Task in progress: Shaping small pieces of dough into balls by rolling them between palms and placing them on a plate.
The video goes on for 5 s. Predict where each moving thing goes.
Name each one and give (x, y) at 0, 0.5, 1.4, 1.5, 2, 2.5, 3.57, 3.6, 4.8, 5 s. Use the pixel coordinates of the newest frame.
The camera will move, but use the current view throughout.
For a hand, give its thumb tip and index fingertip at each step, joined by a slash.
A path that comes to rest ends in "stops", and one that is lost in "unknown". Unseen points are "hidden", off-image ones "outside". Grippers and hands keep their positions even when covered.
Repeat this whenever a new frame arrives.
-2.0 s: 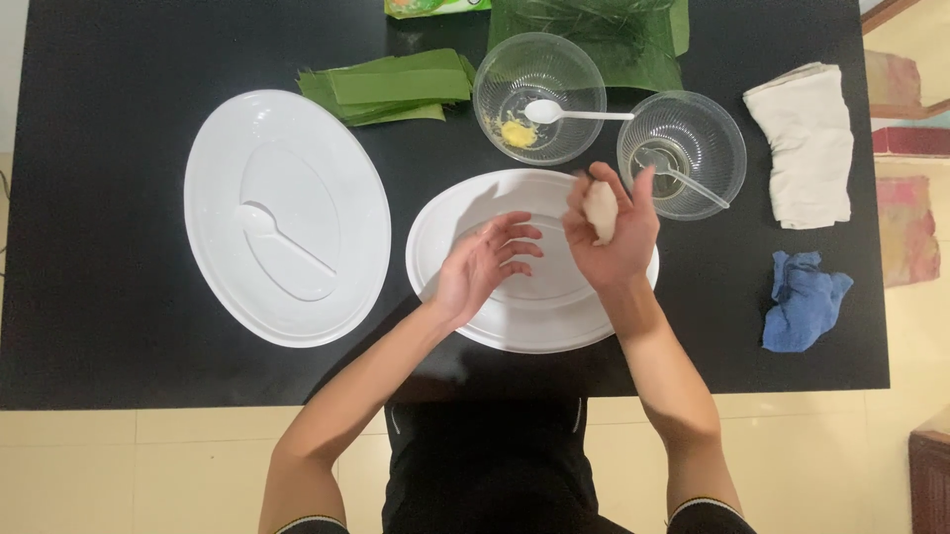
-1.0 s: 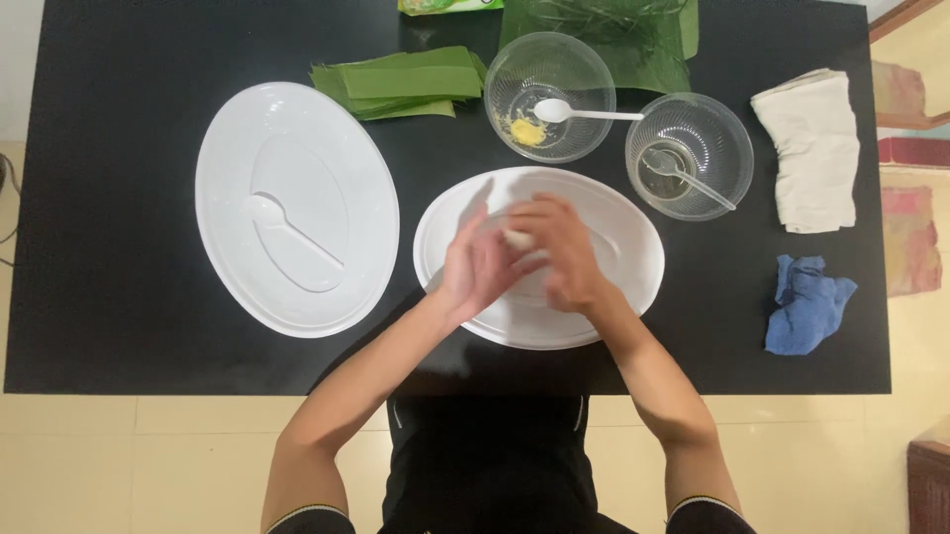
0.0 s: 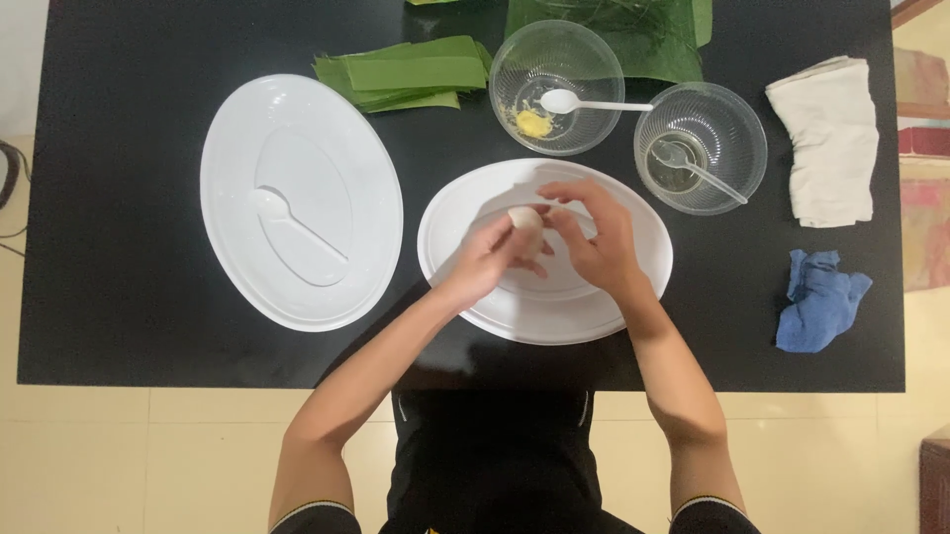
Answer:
large white dough piece: (524, 220) hidden hidden hidden (556, 313) (573, 315) (554, 266) (558, 269) (563, 303) (548, 306)
left hand: (532, 223)/(547, 215) (483, 206)/(555, 217) (506, 197)/(559, 189) (503, 207)/(554, 195) (490, 363)/(539, 236) (519, 360)/(543, 225) (522, 197)/(581, 171) (528, 201)/(589, 171) (498, 318)/(539, 195) (442, 325)/(511, 191)
right hand: (556, 210)/(546, 192) (500, 300)/(507, 206) (540, 264)/(531, 236) (546, 270)/(537, 237) (541, 328)/(533, 260) (577, 350)/(578, 224) unknown

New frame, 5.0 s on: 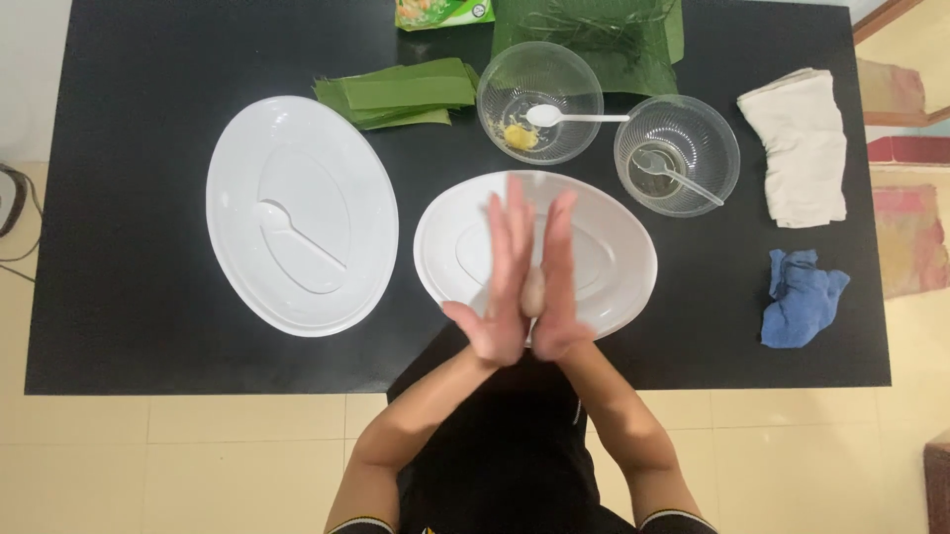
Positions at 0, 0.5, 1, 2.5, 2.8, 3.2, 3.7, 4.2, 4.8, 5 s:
left hand: (436, 310)/(497, 190) (422, 332)/(474, 204) (410, 300)/(460, 178) (408, 315)/(451, 174) (448, 320)/(482, 182) (485, 305)/(508, 181) (472, 307)/(506, 184) (461, 320)/(507, 188) (435, 324)/(509, 193) (405, 303)/(457, 162)

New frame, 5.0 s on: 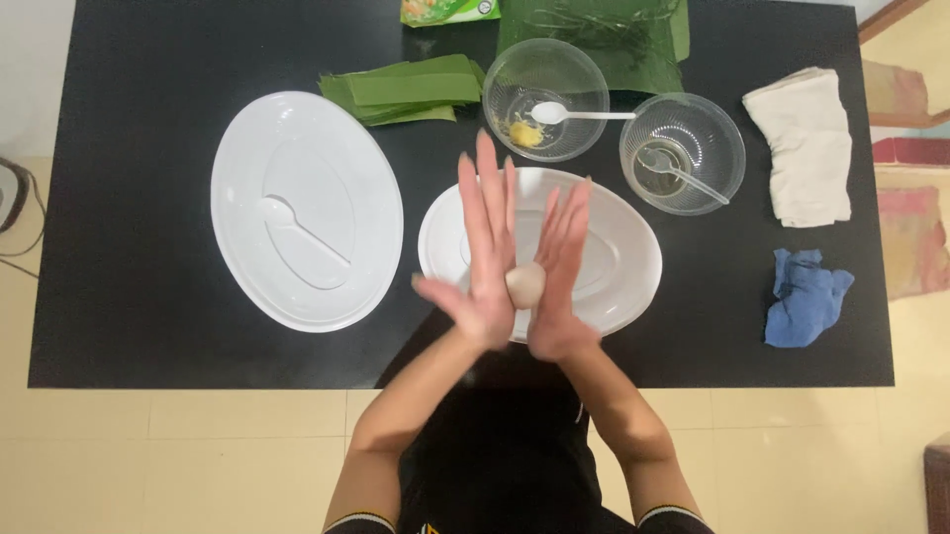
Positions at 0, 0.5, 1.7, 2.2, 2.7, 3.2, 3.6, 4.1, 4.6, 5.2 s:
large white dough piece: (524, 285) (538, 248) (537, 217) (582, 224) (549, 237) (565, 249) (530, 256) (577, 251) (545, 250) (508, 218)
left hand: (412, 296)/(465, 156) (479, 212)/(560, 198) (461, 180)/(545, 200) (452, 167)/(524, 169) (518, 189)/(536, 137) (498, 282)/(553, 182) (447, 210)/(490, 123) (475, 250)/(535, 189) (457, 216)/(533, 178) (445, 178)/(527, 155)
right hand: (620, 339)/(596, 199) (678, 271)/(642, 125) (504, 232)/(505, 197) (603, 174)/(569, 209) (608, 207)/(542, 187) (649, 213)/(590, 159) (596, 313)/(569, 206) (672, 235)/(635, 131) (611, 249)/(577, 156) (590, 252)/(561, 156)

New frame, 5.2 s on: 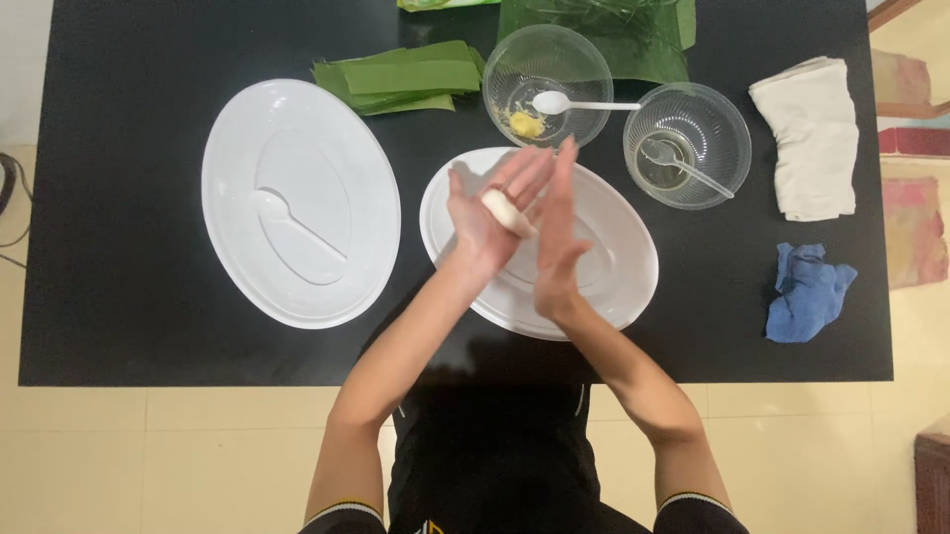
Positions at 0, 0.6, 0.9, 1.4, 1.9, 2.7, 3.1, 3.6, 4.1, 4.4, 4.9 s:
large white dough piece: (508, 214) (511, 203) (494, 188) (512, 210) (513, 220) (511, 222) (512, 223) (505, 220) stops
left hand: (443, 172)/(528, 148) (523, 199)/(524, 167) (504, 177)/(501, 157) (524, 215)/(529, 195) (532, 223)/(541, 214) (533, 228)/(534, 219) (530, 225)/(534, 222) (521, 216)/(525, 213) (509, 197)/(515, 197) (511, 201)/(520, 202) (514, 203)/(520, 202)
right hand: (594, 253)/(564, 151) (541, 181)/(539, 173) (502, 222)/(514, 182) (536, 214)/(532, 199) (526, 233)/(519, 210) (526, 227)/(520, 213) (528, 227)/(523, 213) (536, 223)/(537, 212) (585, 186)/(592, 179) (610, 167)/(584, 151) (604, 205)/(600, 183)

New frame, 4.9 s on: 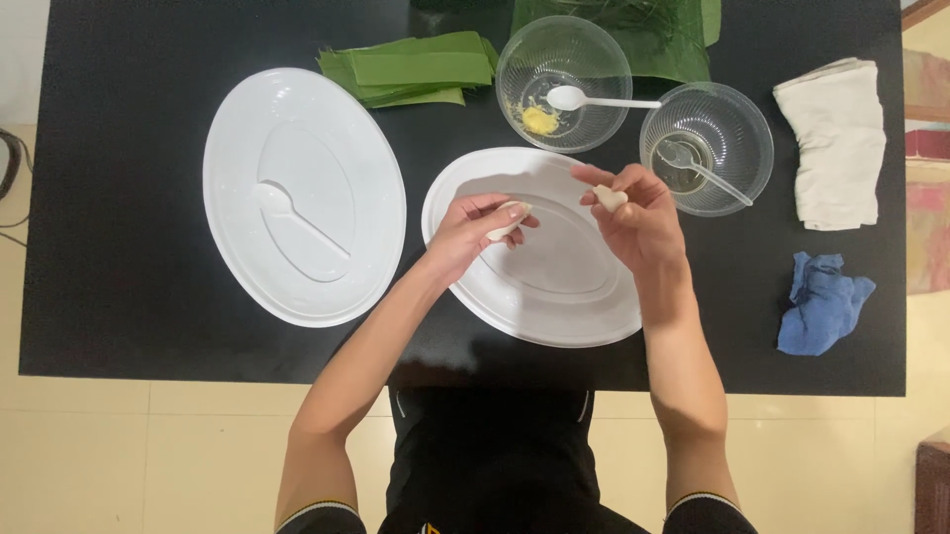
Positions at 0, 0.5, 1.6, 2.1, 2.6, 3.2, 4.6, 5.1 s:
small white dough piece: (610, 197) (606, 175) hidden (457, 229) hidden hidden (321, 265) (324, 261)
white plastic spoon: (295, 215) (295, 215) (295, 215) (295, 215) (288, 220) (315, 150) stops
left hand: (525, 209)/(530, 207) (525, 210)/(531, 207) (520, 206)/(527, 205) (488, 193)/(471, 182) (521, 226)/(513, 193) (520, 229)/(515, 201) (524, 226)/(518, 202) (527, 234)/(537, 196)
right hand: (618, 212)/(616, 188) (611, 179)/(610, 147) (617, 168)/(617, 222) (416, 254)/(394, 223) (305, 265)/(322, 248) (334, 167)/(332, 147) (306, 284)/(290, 275) (319, 203)/(323, 210)

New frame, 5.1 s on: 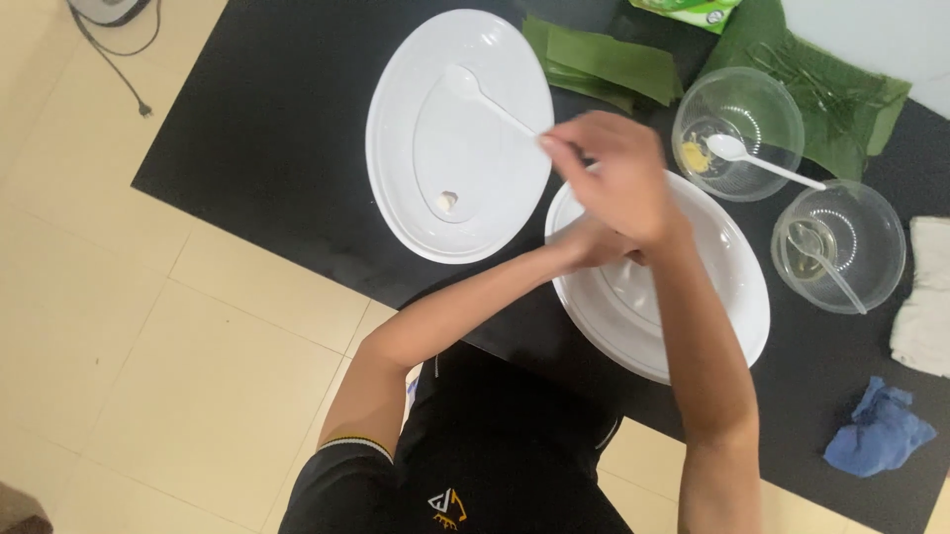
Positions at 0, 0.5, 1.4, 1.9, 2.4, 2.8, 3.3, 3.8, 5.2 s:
large white dough piece: (657, 229) (669, 229) (711, 221) (718, 258) (726, 303) (729, 291) (691, 251) (687, 255) (637, 255)
left hand: (644, 252)/(665, 221) (684, 235)/(694, 222) (692, 234)/(698, 205) (738, 274)/(747, 200) (720, 273)/(735, 225) (690, 255)/(722, 244) (690, 190)/(734, 229) (686, 271)/(700, 256) (659, 233)/(669, 239)
right hand: (541, 141)/(540, 148) (696, 249)/(713, 206) (829, 230)/(772, 183) (787, 293)/(718, 231) (812, 327)/(778, 214) (843, 293)/(807, 196) (870, 281)/(824, 195) (681, 265)/(698, 231) (723, 259)/(726, 238)

